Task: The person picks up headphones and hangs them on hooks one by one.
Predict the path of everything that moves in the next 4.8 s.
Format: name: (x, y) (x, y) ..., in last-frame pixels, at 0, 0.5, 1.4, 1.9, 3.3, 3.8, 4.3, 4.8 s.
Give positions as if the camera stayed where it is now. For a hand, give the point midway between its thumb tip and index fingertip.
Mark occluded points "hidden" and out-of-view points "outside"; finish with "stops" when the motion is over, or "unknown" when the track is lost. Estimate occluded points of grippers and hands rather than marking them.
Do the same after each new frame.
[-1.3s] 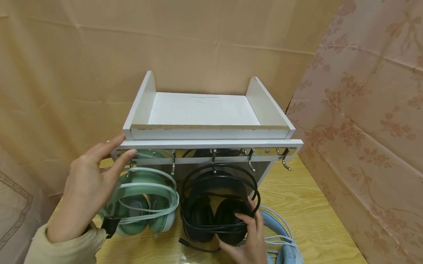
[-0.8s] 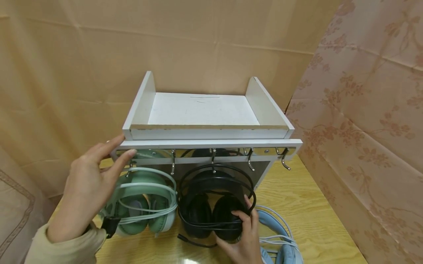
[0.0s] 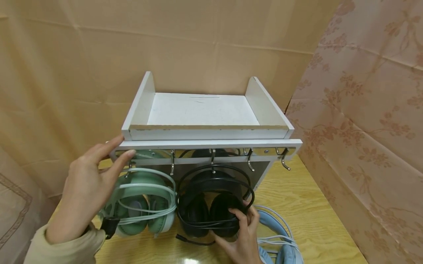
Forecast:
right hand: (221, 219) (220, 219) (226, 214) (227, 213) (232, 211) (233, 210) (237, 209) (242, 210)

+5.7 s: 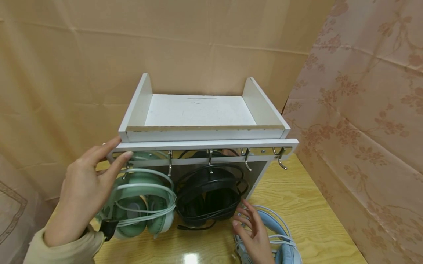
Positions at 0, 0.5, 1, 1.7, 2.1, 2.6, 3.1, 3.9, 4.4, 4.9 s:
light blue headphones: (275, 238) (275, 238) (275, 238) (275, 238) (275, 238) (275, 238) (275, 238) (265, 239) stops
right hand: (240, 209) (243, 208) (248, 214) (257, 224) (262, 229) (273, 235) (276, 236) (283, 242) stops

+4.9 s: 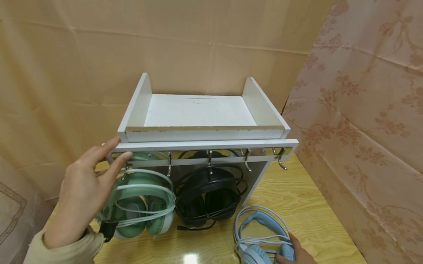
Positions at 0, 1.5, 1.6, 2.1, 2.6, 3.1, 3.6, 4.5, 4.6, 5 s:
light blue headphones: (264, 239) (268, 238) (268, 237) (268, 234) (270, 231) (274, 226) (274, 223) (276, 221) (278, 220) (279, 217)
right hand: (284, 244) (288, 245) (288, 244) (293, 243) (297, 242) (299, 236) (299, 233) (303, 230) (304, 231) (306, 229)

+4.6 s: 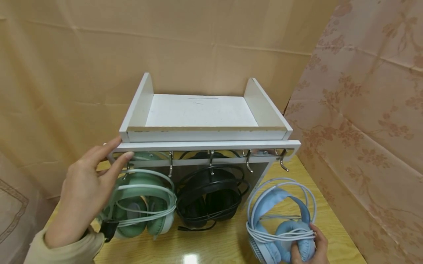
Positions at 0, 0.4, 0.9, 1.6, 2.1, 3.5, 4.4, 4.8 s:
light blue headphones: (282, 223) (285, 221) (288, 219) (293, 216) (293, 214) (288, 202) (285, 196) (282, 197)
right hand: (305, 233) (308, 231) (310, 230) (315, 227) (315, 223) (310, 211) (302, 205) (299, 206)

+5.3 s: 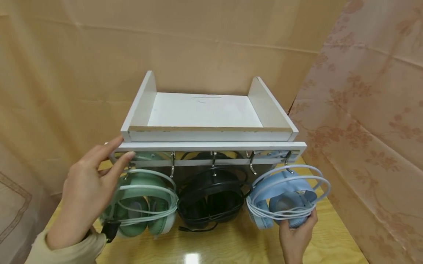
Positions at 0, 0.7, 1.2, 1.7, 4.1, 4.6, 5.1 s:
right hand: (299, 207) (297, 204) (295, 207) (293, 207) (316, 220) (310, 222) (303, 224)

